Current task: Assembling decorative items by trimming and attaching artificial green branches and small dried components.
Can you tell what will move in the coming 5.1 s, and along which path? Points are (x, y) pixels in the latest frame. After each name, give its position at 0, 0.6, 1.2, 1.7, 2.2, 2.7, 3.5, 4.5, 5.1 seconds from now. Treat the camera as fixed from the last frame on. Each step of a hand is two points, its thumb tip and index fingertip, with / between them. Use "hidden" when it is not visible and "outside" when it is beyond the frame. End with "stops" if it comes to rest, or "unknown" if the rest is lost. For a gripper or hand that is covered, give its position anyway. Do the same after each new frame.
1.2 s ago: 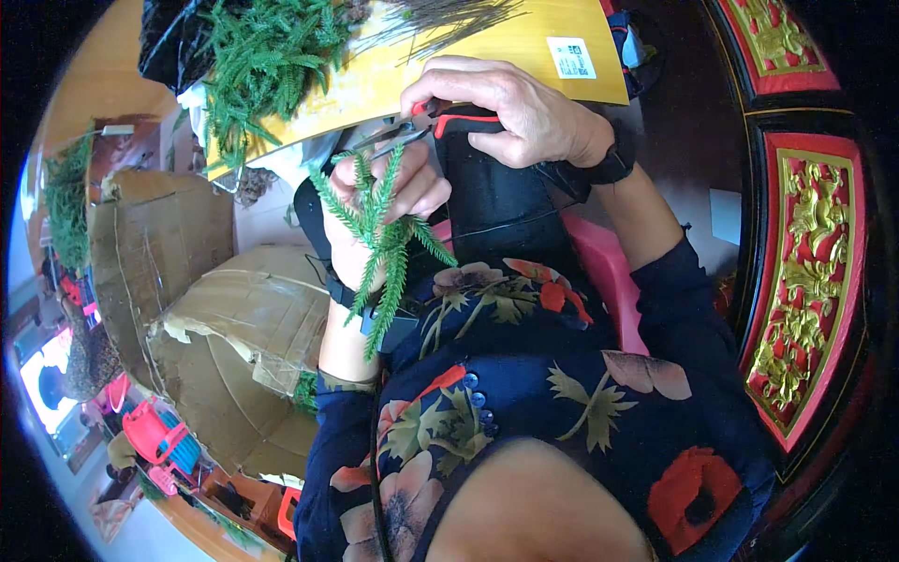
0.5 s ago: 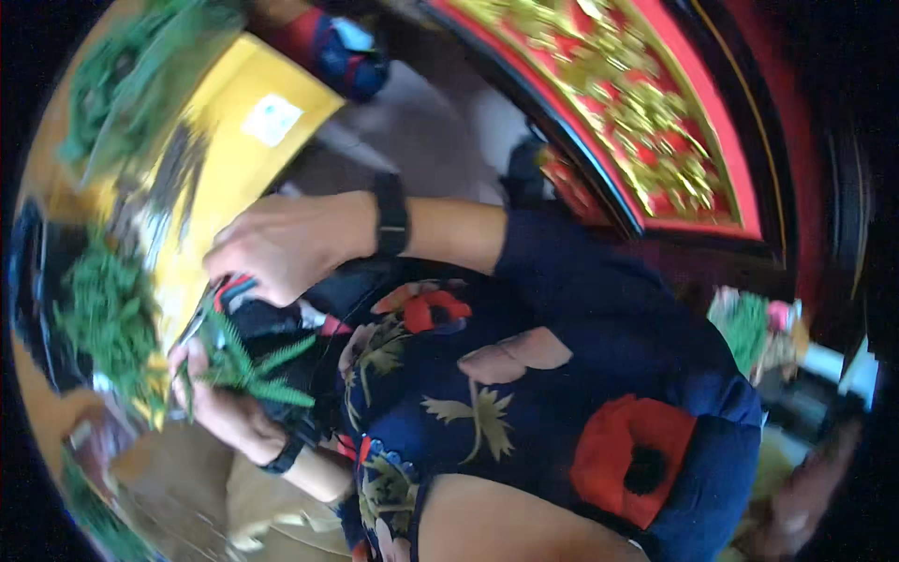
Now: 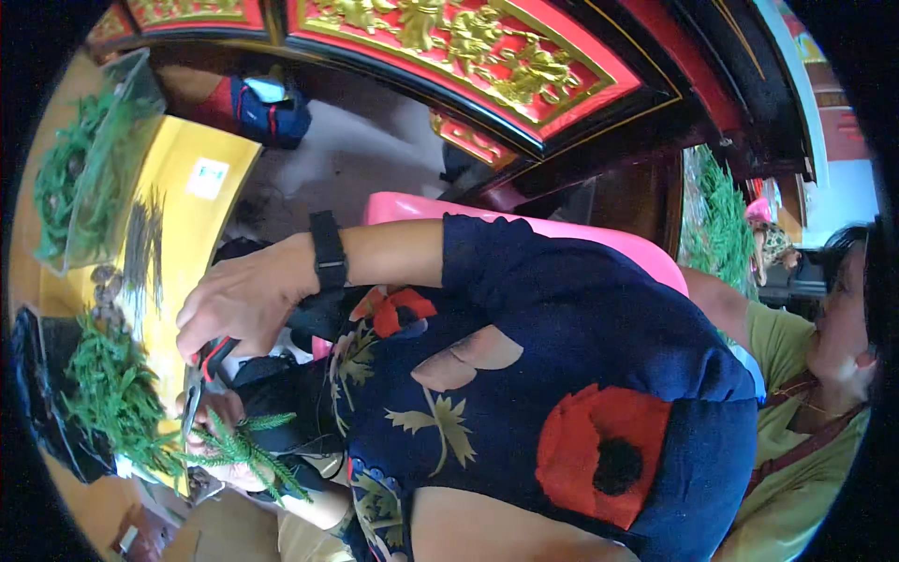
green artificial pine sprig: (242, 448) (234, 436) (219, 386) (218, 387) (206, 399) (213, 400) (211, 406) (190, 415) (192, 418)
red and black handled pliers: (201, 371) (219, 361) (209, 338) (187, 282) (195, 337) (196, 346) (175, 362) (178, 373) (181, 371)
left hand: (195, 423)/(185, 403) (184, 399)/(181, 378) (193, 381)/(187, 382) (178, 370)/(177, 366) (171, 383)/(167, 383) (180, 393)/(176, 388) (179, 407)/(187, 405) (171, 421)/(163, 418) (171, 422)/(163, 419)
right hand: (229, 367)/(211, 359) (239, 356)/(229, 347) (242, 357)/(238, 337) (208, 308)/(200, 293) (216, 338)/(201, 325) (214, 344)/(200, 335) (180, 336)/(167, 339) (204, 374)/(196, 373) (204, 368)/(192, 368)

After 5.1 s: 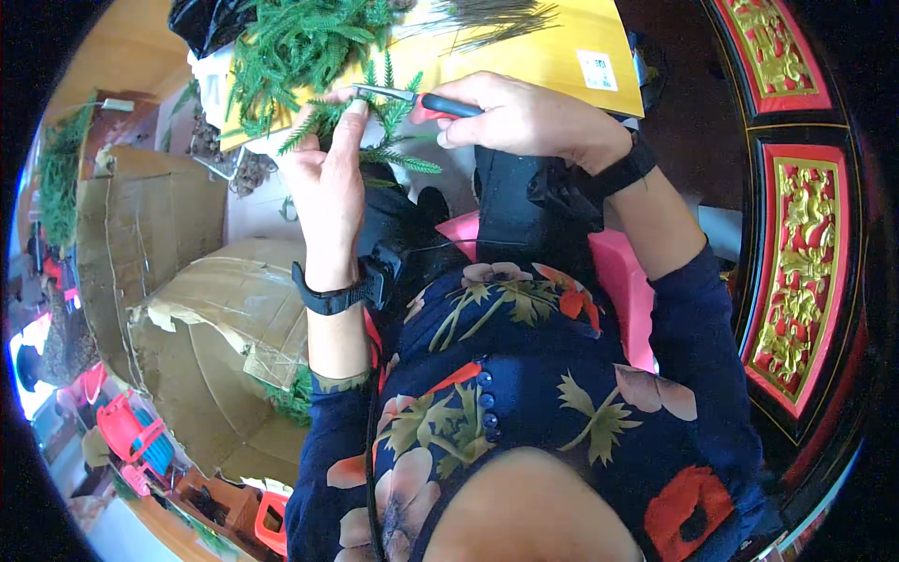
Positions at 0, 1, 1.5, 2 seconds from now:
green artificial pine sprig: (377, 133) (377, 146) (383, 164) (392, 168)
left hand: (358, 106)/(351, 93) (358, 115)/(353, 101) (359, 125)/(361, 128) (370, 126)/(374, 130)
right hand: (449, 133)/(427, 114) (442, 138)/(440, 118) (449, 131)/(436, 93) (459, 133)/(447, 108)

